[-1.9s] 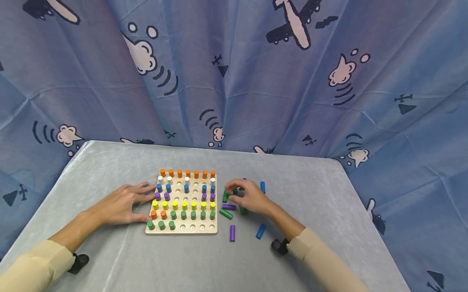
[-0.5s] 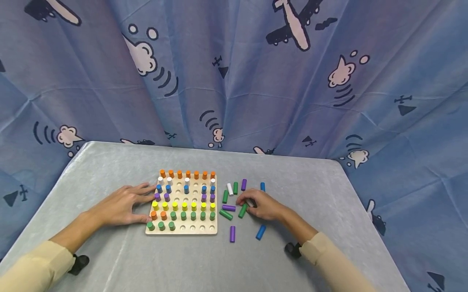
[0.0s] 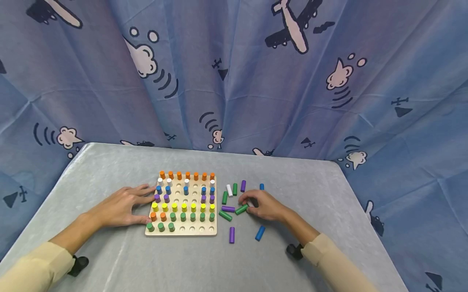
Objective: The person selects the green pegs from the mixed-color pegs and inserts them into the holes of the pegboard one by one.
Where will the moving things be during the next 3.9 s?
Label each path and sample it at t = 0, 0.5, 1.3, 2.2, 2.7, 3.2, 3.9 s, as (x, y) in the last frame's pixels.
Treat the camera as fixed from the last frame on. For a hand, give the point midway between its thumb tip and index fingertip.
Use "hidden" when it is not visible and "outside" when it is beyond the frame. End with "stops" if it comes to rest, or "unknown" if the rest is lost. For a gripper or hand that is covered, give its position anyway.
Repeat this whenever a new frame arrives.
green peg: (242, 209) (242, 206) (227, 209) (194, 218) (182, 224) stops
right hand: (250, 206) (248, 203) (233, 205) (200, 216) (188, 222) stops

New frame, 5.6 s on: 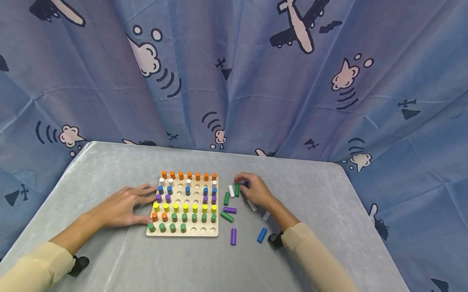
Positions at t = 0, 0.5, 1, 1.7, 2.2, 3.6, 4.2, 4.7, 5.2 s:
green peg: (237, 191) (237, 191) (237, 191) (240, 190) (243, 192) (203, 222) (194, 227) stops

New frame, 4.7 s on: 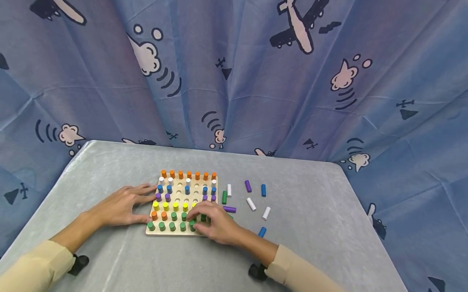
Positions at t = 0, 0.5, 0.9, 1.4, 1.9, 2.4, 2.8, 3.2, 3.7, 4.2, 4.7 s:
green peg: (224, 197) (224, 197) (224, 197) (224, 197) (225, 198) (227, 201) (227, 200) (232, 199) (225, 207) (210, 217) (206, 223)
right hand: (198, 223) (207, 214) (231, 190) (231, 191) (231, 193) (234, 196) (237, 195) (238, 195) (231, 202) (218, 212) (212, 219)

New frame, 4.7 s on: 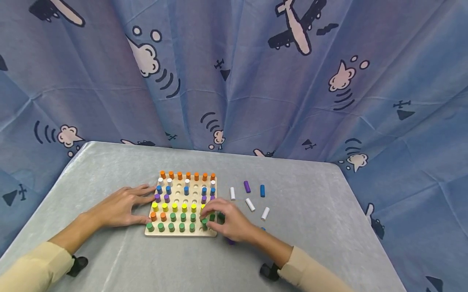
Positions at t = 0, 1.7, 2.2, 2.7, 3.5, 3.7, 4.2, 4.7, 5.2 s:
green peg: (225, 217) (225, 217) (225, 217) (225, 217) (225, 217) (225, 217) (227, 217) (222, 219) (217, 224)
right hand: (211, 220) (207, 223) (222, 212) (233, 216) (235, 218) (236, 217) (236, 213) (231, 216) (225, 219)

